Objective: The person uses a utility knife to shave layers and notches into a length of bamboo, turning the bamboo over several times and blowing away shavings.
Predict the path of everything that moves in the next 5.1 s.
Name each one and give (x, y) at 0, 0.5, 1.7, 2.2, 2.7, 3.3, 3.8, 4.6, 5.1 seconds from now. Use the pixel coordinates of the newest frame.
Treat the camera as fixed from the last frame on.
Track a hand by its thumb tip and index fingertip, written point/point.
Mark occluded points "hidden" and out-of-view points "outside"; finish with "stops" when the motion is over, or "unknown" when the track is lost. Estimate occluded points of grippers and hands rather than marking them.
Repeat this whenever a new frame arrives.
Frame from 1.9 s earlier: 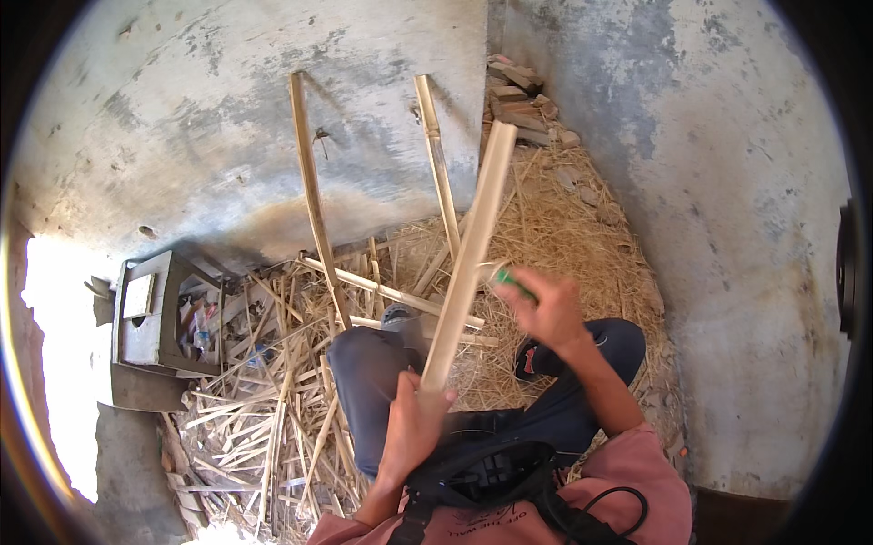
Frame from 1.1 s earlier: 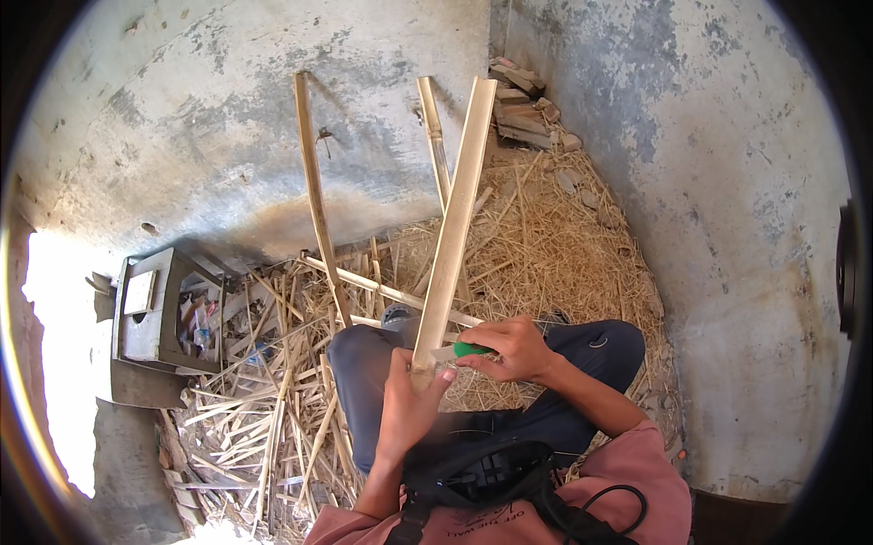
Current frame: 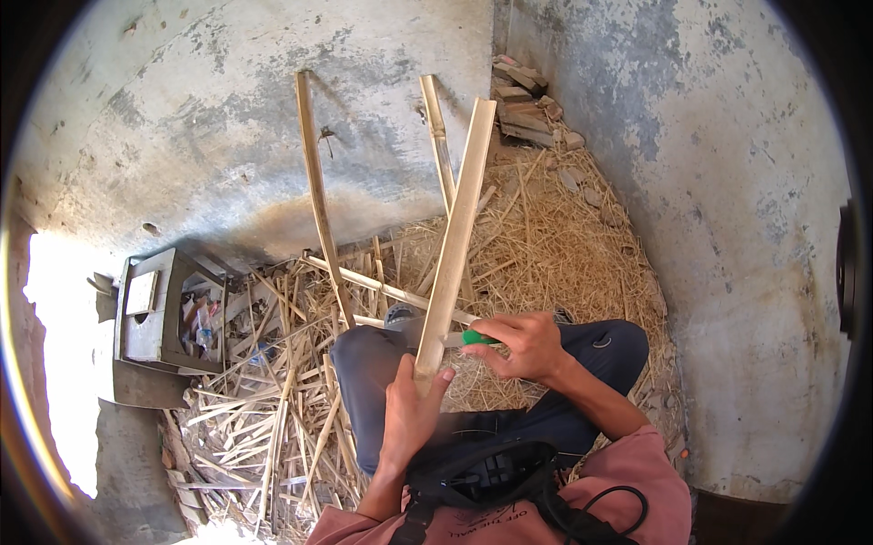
split bamboo strip: (460, 240) (467, 250) (469, 278) (467, 237) (524, 212) (581, 177) (550, 149) (571, 160) (568, 160)
green utility knife: (475, 338) (493, 316) (520, 258) (538, 230) (590, 238) (610, 203) (553, 267) (544, 288) (542, 281)
left hand: (451, 371)/(427, 377) (456, 378)/(429, 385) (435, 379)/(430, 408) (447, 331)/(441, 357) (529, 316)/(516, 313) (575, 278)/(557, 255) (567, 281)/(546, 250) (550, 301)/(544, 271) (544, 289)/(534, 290)
right hand: (468, 351)/(476, 332) (480, 329)/(489, 312) (509, 273)/(508, 271) (544, 232)/(532, 254) (570, 238)/(549, 208) (574, 212)/(573, 168) (548, 279)/(550, 259) (536, 303)/(541, 273) (534, 294)/(542, 268)

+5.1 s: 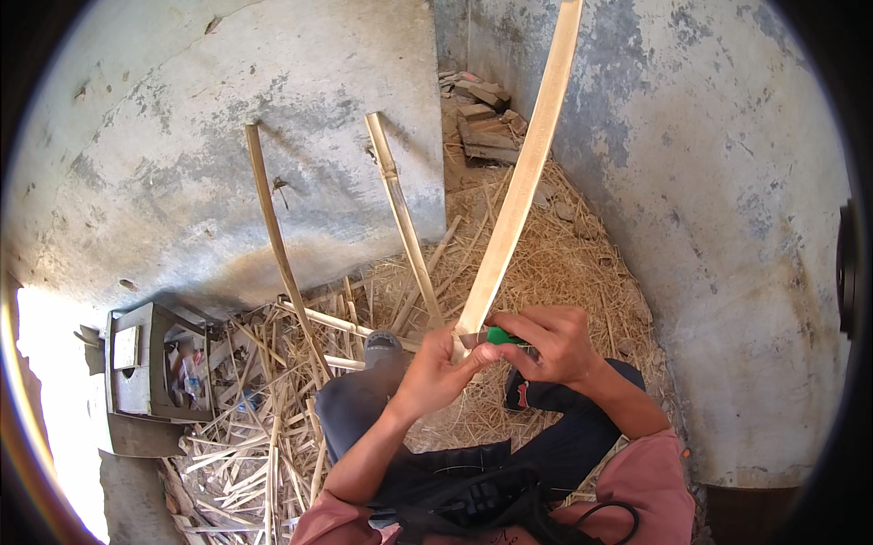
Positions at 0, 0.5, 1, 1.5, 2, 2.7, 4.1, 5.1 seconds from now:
split bamboo strip: (520, 200) (523, 207) (528, 215) (521, 220) (471, 229) (481, 205) (481, 202) (492, 210)
green utility knife: (498, 337) (496, 336) (534, 285) (526, 288) (591, 238) (477, 339) stops
left hand: (499, 348)/(493, 344) (495, 353)/(486, 343) (487, 341)/(476, 342) (473, 343)/(463, 363) (471, 357)/(447, 337) (478, 352)/(470, 335) (485, 357)/(465, 324) (473, 344)/(467, 337)
right hand: (491, 351)/(497, 323) (494, 342)/(501, 318) (518, 296)/(531, 275) (518, 292)/(531, 276) (573, 240)/(575, 233) (472, 357)/(476, 333) (476, 352)/(480, 329) (474, 344)/(481, 326)

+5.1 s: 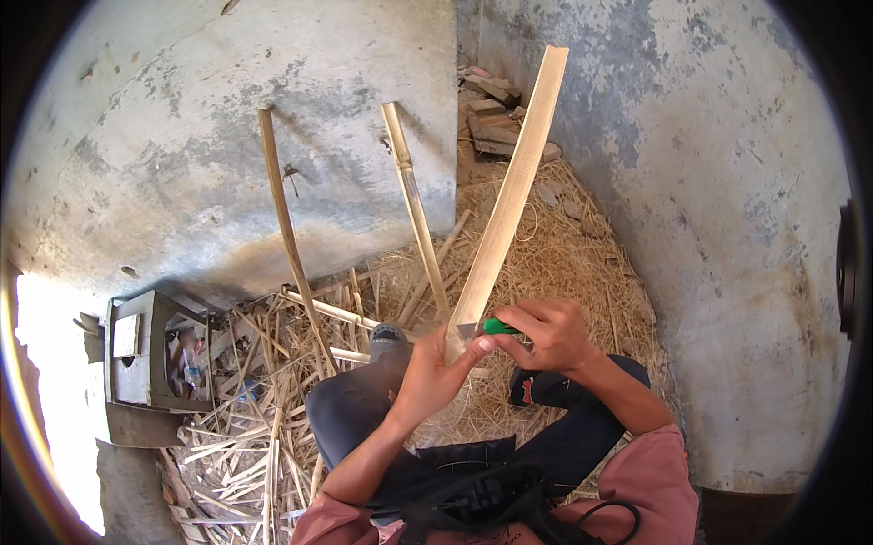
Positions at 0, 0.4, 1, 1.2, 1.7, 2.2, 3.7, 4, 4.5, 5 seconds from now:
split bamboo strip: (511, 204) (534, 223) (481, 207) (502, 208) (500, 210) (499, 189) (488, 189) (486, 187) (483, 189) (491, 203)
green utility knife: (494, 327) (579, 234) (522, 283) (517, 293) (532, 275) (498, 320) (495, 319) (494, 319) (493, 315) (586, 227)
left hand: (490, 338)/(483, 331) (497, 346)/(482, 348) (478, 329)/(460, 317) (476, 330)/(462, 326) (485, 335)/(460, 320) (482, 333)/(464, 320) (476, 327)/(470, 316) (475, 325)/(471, 316) (475, 324)/(470, 316) (484, 334)/(472, 317)
right hand: (490, 339)/(498, 320) (567, 238)/(573, 233) (517, 296)/(520, 283) (513, 304)/(520, 290) (521, 288)/(533, 273) (491, 335)/(496, 312) (488, 333)/(497, 308) (487, 330)/(496, 307) (487, 327)/(494, 304) (571, 234)/(577, 226)

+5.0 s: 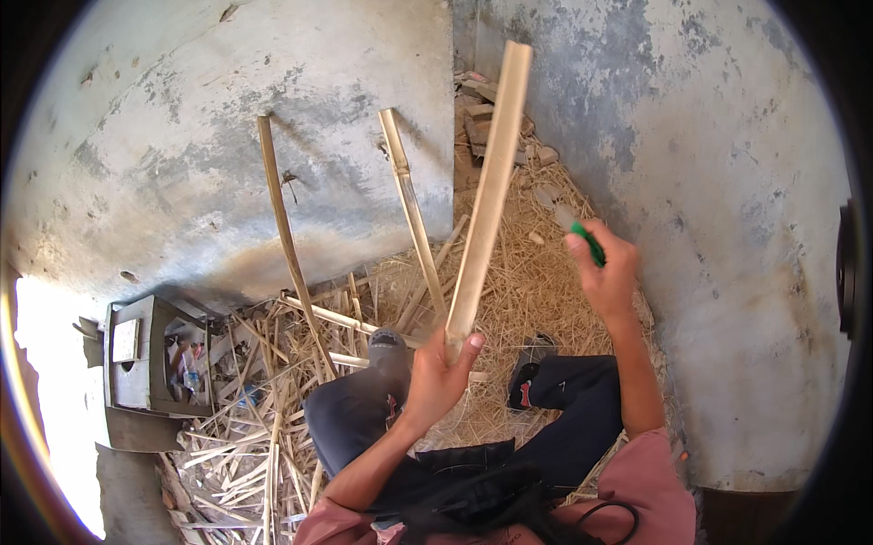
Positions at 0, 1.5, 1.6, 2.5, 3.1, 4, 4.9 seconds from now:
split bamboo strip: (487, 210) (472, 200) (474, 200) (485, 215) (490, 209) (495, 210) (521, 227)
green utility knife: (581, 233) (492, 314) (491, 314) (503, 317) (484, 335) (484, 332) (603, 209)
left hand: (481, 339)/(468, 323) (467, 330)/(467, 321) (467, 330)/(467, 321) (487, 349)/(479, 341) (483, 344)/(475, 326) (480, 342)/(474, 336) (486, 354)/(470, 343)
right hand: (566, 240)/(572, 233) (484, 329)/(490, 307) (484, 329)/(490, 307) (496, 329)/(503, 309) (480, 352)/(483, 328) (481, 343)/(488, 323) (580, 221)/(585, 219)

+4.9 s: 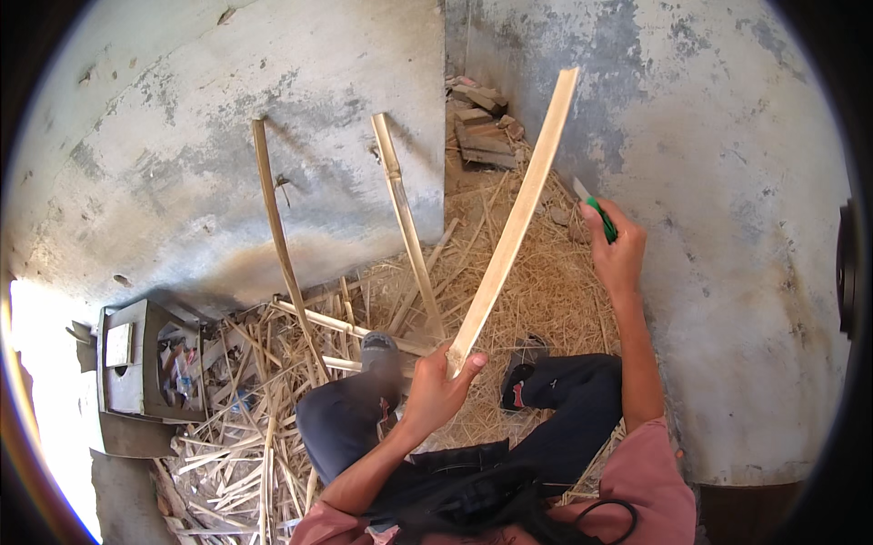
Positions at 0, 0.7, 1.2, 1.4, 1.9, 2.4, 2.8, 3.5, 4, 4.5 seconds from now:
split bamboo strip: (517, 228) (480, 203) (481, 203) (481, 198) (486, 199) (489, 201) (492, 204) (491, 205) (484, 214) (483, 210)
green utility knife: (597, 210) (484, 327) (479, 332) (477, 331) (476, 328) (479, 326) (481, 324) (484, 320) (562, 250) (487, 326)
left hand: (483, 352)/(467, 342) (483, 343)/(460, 314) (475, 338)/(456, 323) (473, 337)/(458, 318) (468, 332)/(461, 331) (471, 333)/(466, 331) (470, 333)/(466, 335) (470, 330)/(467, 330) (481, 341)/(469, 341) (480, 344)/(474, 330)
right hand: (574, 221)/(579, 219) (482, 343)/(486, 320) (477, 344)/(479, 325) (476, 344)/(477, 325) (476, 342)/(481, 322) (478, 339)/(483, 318) (480, 336)/(487, 316) (485, 328)/(490, 307) (548, 256)/(553, 248) (482, 341)/(487, 319)

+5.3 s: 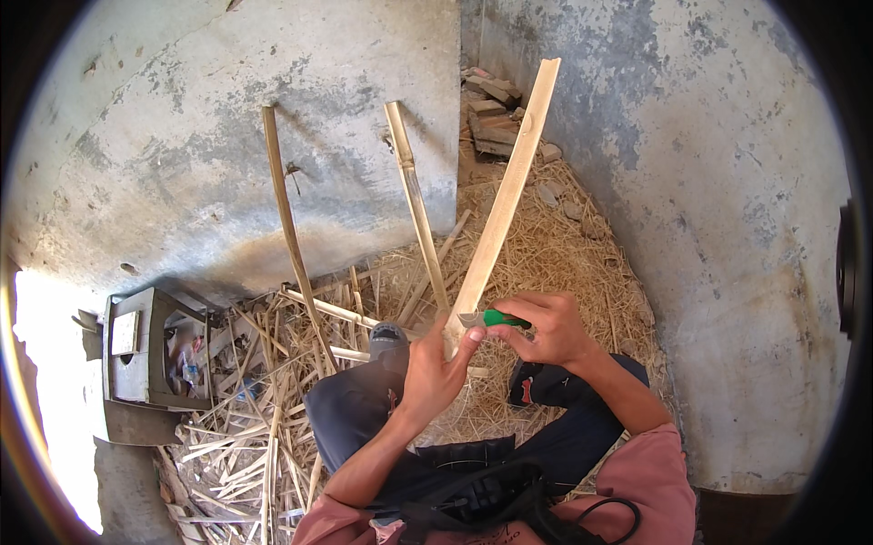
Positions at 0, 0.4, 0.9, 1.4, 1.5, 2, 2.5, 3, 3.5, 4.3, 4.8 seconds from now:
split bamboo strip: (505, 208) (511, 216) (524, 219) (526, 223) (535, 230) (512, 241) (521, 235) (534, 240) (538, 241) (499, 244) (502, 242)
green utility knife: (494, 317) (529, 271) (555, 254) (555, 257) (557, 256) (515, 294) (561, 259) (573, 263) (572, 267) (555, 271) (517, 296)
left hand: (481, 328)/(467, 316) (486, 335)/(466, 324) (495, 340)/(471, 328) (495, 340)/(472, 333) (498, 345)/(473, 333) (492, 340)/(473, 316) (488, 338)/(476, 321) (493, 340)/(480, 320) (491, 342)/(478, 320) (486, 332)/(469, 313) (487, 332)/(470, 315)
right hand: (488, 331)/(495, 310) (527, 277)/(533, 267) (541, 264)/(550, 254) (536, 263)/(528, 251) (534, 262)/(526, 252) (495, 300)/(494, 298) (537, 261)/(535, 239) (543, 259)/(539, 261) (543, 263)/(538, 262) (538, 285)/(546, 266) (504, 312)/(519, 292)

